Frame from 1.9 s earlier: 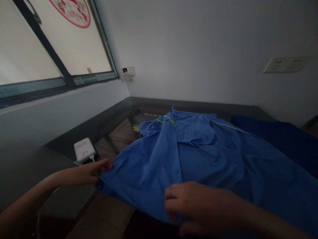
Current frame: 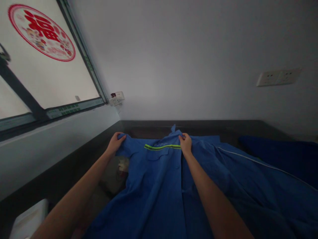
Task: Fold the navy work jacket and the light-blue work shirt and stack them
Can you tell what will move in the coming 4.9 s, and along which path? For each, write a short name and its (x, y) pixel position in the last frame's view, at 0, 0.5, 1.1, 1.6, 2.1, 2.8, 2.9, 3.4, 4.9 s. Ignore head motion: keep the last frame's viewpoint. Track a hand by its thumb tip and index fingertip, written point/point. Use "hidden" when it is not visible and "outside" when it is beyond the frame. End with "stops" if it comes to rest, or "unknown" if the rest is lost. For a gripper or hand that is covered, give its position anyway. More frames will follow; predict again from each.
light-blue work shirt: (189, 185) (190, 186) (191, 191) (192, 188) (195, 194) (193, 188) (192, 187) (191, 186) (188, 196)
left hand: (126, 136)/(124, 135) (137, 144)/(138, 140) (153, 160)/(157, 154) outside/(197, 221) outside/(199, 225) outside/(199, 227) outside/(198, 227) outside/(199, 228) outside/(203, 238)
right hand: (180, 137)/(180, 135) (180, 142)/(180, 136) (181, 143)/(178, 139) (180, 141)/(183, 140) (184, 145)/(182, 140) (186, 140)/(184, 135) (186, 139)/(184, 134) (181, 147)/(180, 141) (173, 153)/(177, 146)

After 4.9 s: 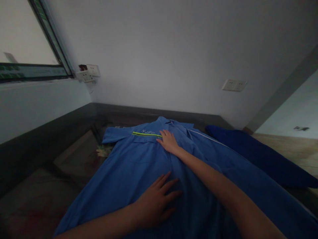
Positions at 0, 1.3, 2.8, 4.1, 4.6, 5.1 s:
light-blue work shirt: (171, 169) (179, 180) (196, 184) (178, 188) (167, 191) (164, 181)
left hand: (170, 213)/(183, 194) (202, 172)/(208, 164) unknown

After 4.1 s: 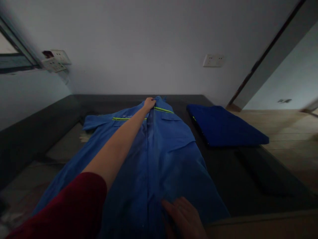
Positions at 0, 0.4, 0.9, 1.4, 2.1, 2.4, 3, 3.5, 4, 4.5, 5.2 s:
light-blue work shirt: (148, 156) (141, 161) (147, 156) (142, 156) (145, 144) (144, 140) (145, 142) (145, 142) (145, 143) (148, 143) (143, 145)
left hand: (154, 102)/(155, 103) (146, 115)/(148, 113) (148, 110)/(148, 111) (149, 113)/(148, 106) (155, 120)/(156, 116) (155, 120)/(157, 116) (155, 120)/(157, 117) (156, 121)/(157, 116) (156, 120)/(157, 117) (156, 120)/(157, 117) (145, 114)/(146, 108)
right hand: (169, 217)/(158, 202) outside/(137, 224) unknown

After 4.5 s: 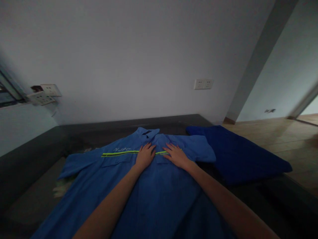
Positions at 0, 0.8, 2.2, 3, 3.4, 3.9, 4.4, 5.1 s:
light-blue work shirt: (147, 185) (141, 188) (143, 176) (143, 180) stops
left hand: (154, 151)/(156, 146) (141, 144)/(143, 137) (132, 133)/(130, 133) (130, 136)/(130, 136) (129, 132)/(129, 135) (132, 135)/(132, 137) (132, 133)/(129, 137) (124, 136)/(124, 133)
right hand: (163, 154)/(162, 147) (165, 155)/(163, 148) (155, 128)/(158, 129) (157, 129)/(157, 129) (159, 129)/(157, 128) (157, 127)/(157, 128) (158, 127)/(158, 128) (159, 133)/(158, 127)

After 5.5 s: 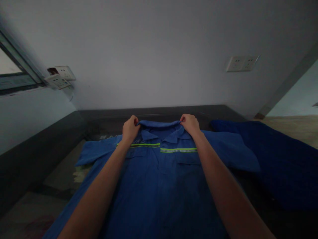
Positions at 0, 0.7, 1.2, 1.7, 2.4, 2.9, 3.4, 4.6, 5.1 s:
left hand: (138, 125)/(138, 123) (140, 124)/(139, 125) (140, 124)/(140, 124) (140, 124)/(140, 125) (144, 123)/(143, 123) (147, 127)/(148, 125) (156, 120)/(157, 119) (155, 134)/(161, 132) (155, 141)/(161, 138)
right hand: (181, 123)/(181, 121) (178, 124)/(179, 121) (179, 121)/(179, 121) (179, 120)/(180, 120) (179, 122)/(178, 121) (179, 127)/(174, 126) (179, 125)/(174, 125) (173, 135)/(167, 138) (170, 132)/(166, 132)

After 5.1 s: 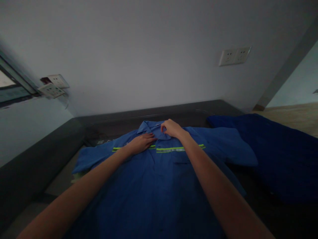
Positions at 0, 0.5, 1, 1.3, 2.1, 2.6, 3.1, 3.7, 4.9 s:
left hand: (151, 143)/(158, 139) (151, 146)/(158, 143) (153, 148)/(156, 140) (153, 149)/(157, 142) (159, 151)/(160, 141) stops
right hand: (165, 132)/(162, 133) (161, 141)/(158, 139) (160, 141)/(160, 141) (158, 138)/(157, 139) (172, 124)/(175, 125) (172, 122)/(175, 121) (163, 128)/(167, 122) (142, 120)/(146, 121) (146, 121)/(146, 122)

